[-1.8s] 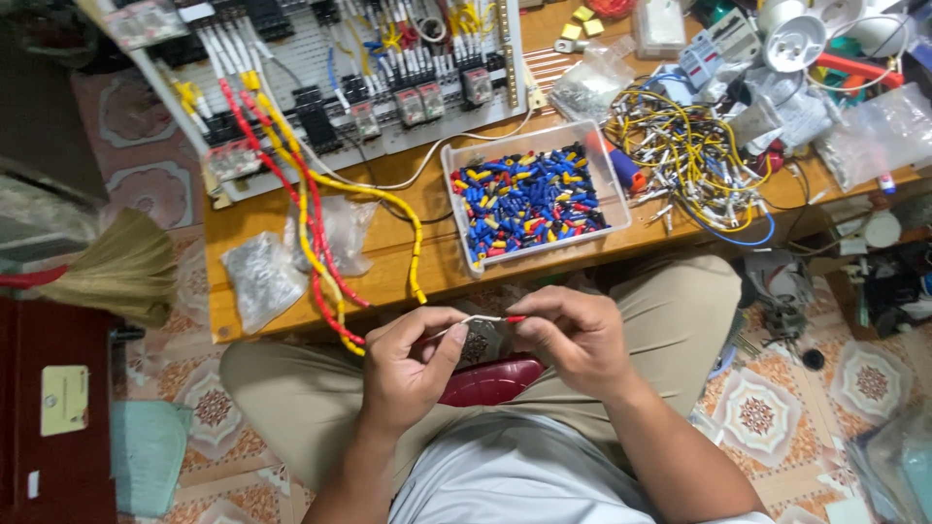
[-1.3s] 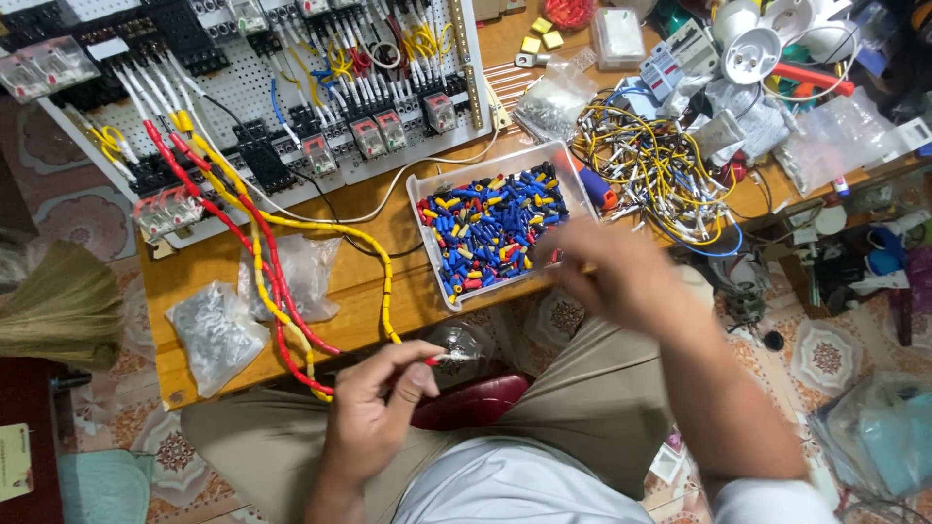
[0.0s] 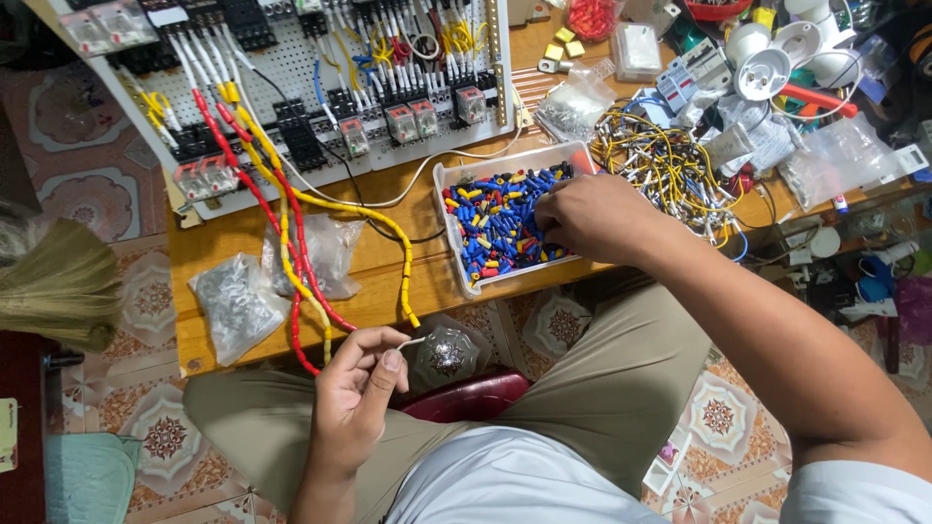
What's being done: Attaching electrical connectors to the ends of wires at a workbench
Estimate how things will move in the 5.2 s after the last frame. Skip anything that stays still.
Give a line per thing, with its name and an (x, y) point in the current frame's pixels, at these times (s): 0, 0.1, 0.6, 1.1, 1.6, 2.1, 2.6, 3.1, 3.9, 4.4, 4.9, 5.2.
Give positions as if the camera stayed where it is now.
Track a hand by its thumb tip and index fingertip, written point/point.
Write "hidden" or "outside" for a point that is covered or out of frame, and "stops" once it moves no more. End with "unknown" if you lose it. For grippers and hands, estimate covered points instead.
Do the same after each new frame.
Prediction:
long white wire covered in red sleeves: (296, 313) (294, 315) (283, 311) (277, 322) (289, 321) (289, 326) (295, 321) (309, 318) (306, 309) stops
small red connector sleeve: hidden hidden (533, 271) (477, 297) (471, 311) (474, 333) (476, 354) (474, 384) hidden hidden hidden hidden
left hand: (395, 356)/(406, 344) (396, 355)/(406, 342) (431, 316)/(440, 305) (432, 314)/(442, 306) (449, 319)/(460, 311) (452, 320)/(462, 312) (475, 361)/(481, 326) (477, 394)/(474, 387) (427, 351)/(442, 332) (408, 348)/(413, 355) (420, 350)/(424, 357) (419, 351)/(422, 359)
right hand: (549, 232)/(559, 231) (548, 232)/(559, 227) (520, 286)/(521, 269) (495, 302)/(486, 294) (511, 299)/(512, 289) (530, 286)/(513, 282) (493, 352)/(488, 343) (537, 378)/(539, 369) (540, 230)/(529, 229) (541, 219)/(539, 214) (537, 246)/(525, 242) (541, 240)/(538, 240)

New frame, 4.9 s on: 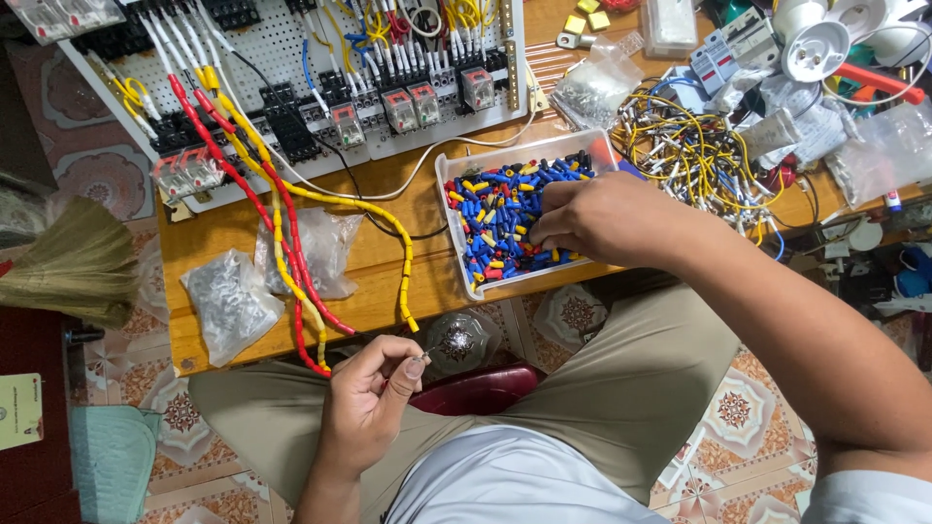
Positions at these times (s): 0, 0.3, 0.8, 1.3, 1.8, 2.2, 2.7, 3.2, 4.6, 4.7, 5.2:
long white wire covered in red sleeves: (297, 313) (299, 314) (299, 314) (291, 333) (314, 326) (383, 257) (474, 372) (480, 375) (292, 356) (287, 346) (310, 317)
small red connector sleeve: hidden hidden hidden (512, 300) (579, 319) (725, 363) hidden hidden hidden hidden hidden
small red connector sleeve: hidden hidden hidden hidden (504, 344) (471, 322) (460, 310) (468, 316) hidden hidden hidden
left hand: (418, 361)/(423, 367) (417, 362)/(421, 369) (406, 353)/(417, 353) (511, 338)/(504, 314) (497, 338)/(499, 325) (469, 322)/(458, 310) (461, 316)/(460, 316) (475, 319)/(456, 310) (440, 389)/(459, 402) (447, 396)/(460, 403) (458, 408)/(461, 380)
right hand: (549, 246)/(536, 241) (554, 239)/(551, 239) (547, 227)/(547, 230) (522, 308)/(500, 296) (584, 324)/(562, 324) (736, 376)/(719, 370) (685, 459)/(684, 457) (711, 447)/(712, 440) (480, 391)/(463, 395) (485, 399)/(466, 402) (471, 416)/(465, 398)

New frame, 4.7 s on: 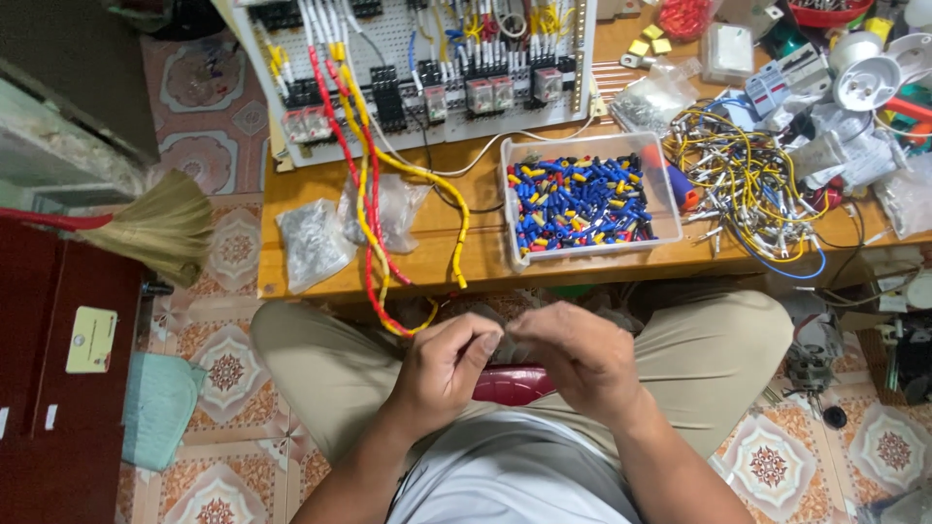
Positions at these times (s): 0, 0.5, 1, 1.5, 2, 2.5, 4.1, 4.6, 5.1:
long white wire covered in red sleeves: (367, 262) (383, 251) (369, 230) (368, 234) (363, 243) (364, 247) hidden hidden (411, 256)
left hand: (492, 331)/(501, 343) (497, 352)/(501, 335) (449, 303)/(459, 301) (430, 288)/(445, 295) (428, 297)/(443, 301) (430, 306)/(446, 307) unknown
right hand: (526, 337)/(510, 333) (510, 355)/(506, 341) (630, 220)/(606, 231) (618, 178)/(620, 179) (618, 230)/(630, 225) (621, 241)/(627, 221) (704, 486)/(703, 477) (683, 484)/(686, 474) (867, 400)/(834, 398)

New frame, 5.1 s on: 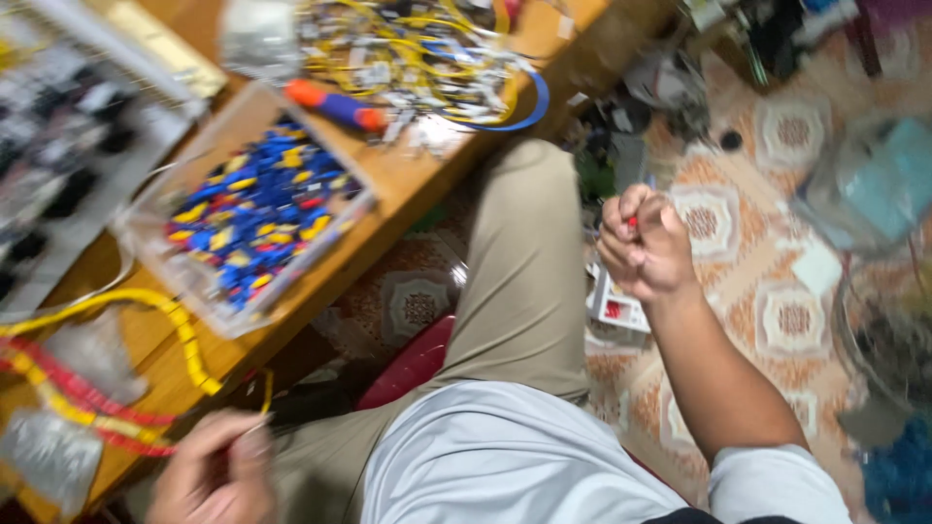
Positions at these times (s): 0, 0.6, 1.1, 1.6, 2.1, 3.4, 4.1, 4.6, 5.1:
long white wire covered in red sleeves: (102, 429) outside outside (25, 494) outside (35, 514) outside outside outside
shorter wire covered in red sleeves: (23, 350) (23, 350) (23, 350) (23, 350) (23, 350) (47, 348) outside (3, 381) outside
long wire covered in yellow sleeves: (58, 405) (58, 405) (58, 405) (58, 405) (58, 405) (58, 419) (9, 448) (14, 443) outside
small red connector sleeve: (632, 223) (321, 355) (302, 384) (293, 444) (283, 512) hidden hidden hidden hidden
left hand: (244, 437)/(257, 424) (215, 447)/(224, 439) (215, 446)/(226, 436) (219, 449)/(227, 439) outside (221, 457)/(227, 447) (159, 488)/(182, 486) (186, 472)/(202, 466) (186, 484)/(191, 469)
right hand: (646, 207)/(625, 218) (331, 356)/(320, 336) (308, 384)/(302, 367) (301, 398)/(289, 387) outside/(282, 503) (268, 426)/(263, 429) (215, 421)/(202, 414) (209, 438)/(212, 425) (186, 470)/(181, 470)

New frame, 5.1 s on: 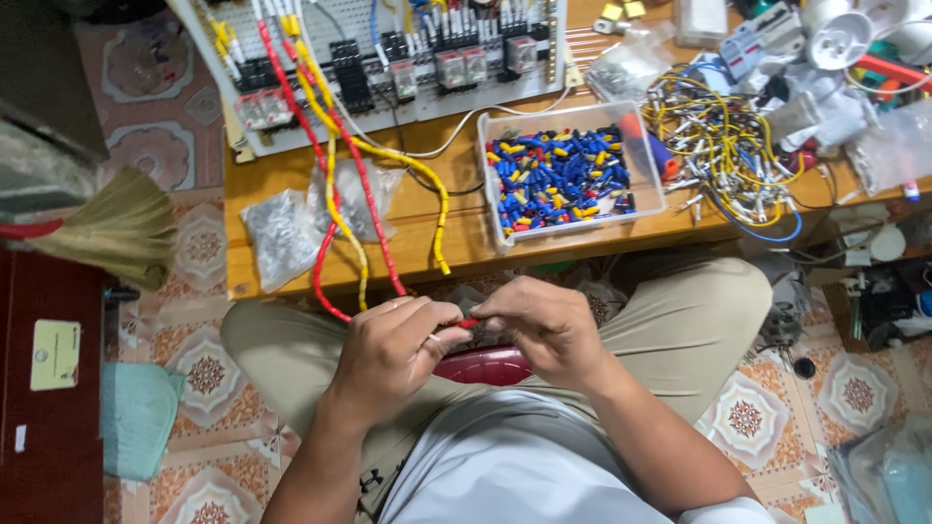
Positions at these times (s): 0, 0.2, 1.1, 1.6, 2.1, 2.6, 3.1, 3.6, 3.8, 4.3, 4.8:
long white wire covered in red sleeves: (320, 255) (329, 245) (336, 243) (334, 250) (338, 246) (353, 230) (387, 183) (405, 251) (415, 252) (370, 228) (342, 241)
shorter wire covered in red sleeves: (361, 172) (368, 165) (353, 163) (344, 156) stops
left hand: (466, 326)/(465, 319) (476, 329)/(473, 317) (451, 312)/(447, 304) (429, 341)/(418, 301) (422, 341)/(414, 309) (394, 243)/(415, 253) (445, 186)/(442, 192) (422, 182)/(408, 179) (431, 185)/(413, 181) (450, 182)/(446, 184) (456, 188)/(458, 189)
right hand: (483, 315)/(475, 313) (493, 324)/(490, 314) (582, 250)/(560, 240) (609, 199)/(647, 208) (620, 199)/(639, 208) (622, 205)/(633, 206) (822, 254)/(848, 248) (682, 440)/(678, 435) (682, 430)/(683, 430) (766, 253)/(785, 236) (595, 195)/(595, 190)

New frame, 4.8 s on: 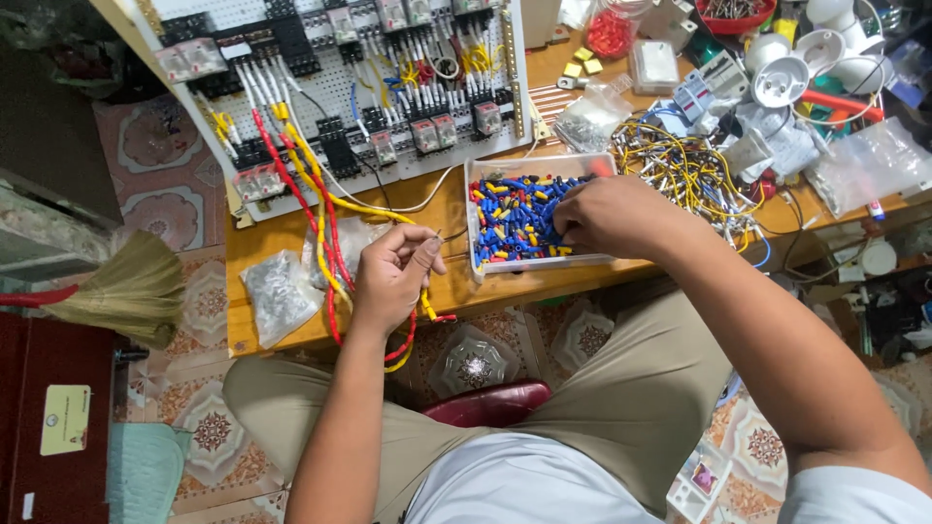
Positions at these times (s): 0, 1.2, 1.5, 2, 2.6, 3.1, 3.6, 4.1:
long white wire covered in red sleeves: (331, 298) (329, 310) (343, 303) (336, 307) (340, 292) (342, 282) (338, 290) (335, 290)
small red connector sleeve: hidden hidden (485, 349) (459, 315) hidden hidden hidden hidden
left hand: (436, 241)/(439, 241) (509, 278)/(506, 268) (489, 347)/(491, 335) (443, 318)/(461, 308) (409, 291)/(421, 297) (395, 238)/(413, 234) (405, 231)/(420, 230) (405, 231)/(420, 232)
right hand: (570, 237)/(570, 233) (519, 266)/(514, 258) (494, 351)/(498, 352) (553, 239)/(553, 234) (579, 232)/(574, 223) (585, 244)/(586, 241) (577, 231)/(584, 226) (587, 223)/(587, 219)

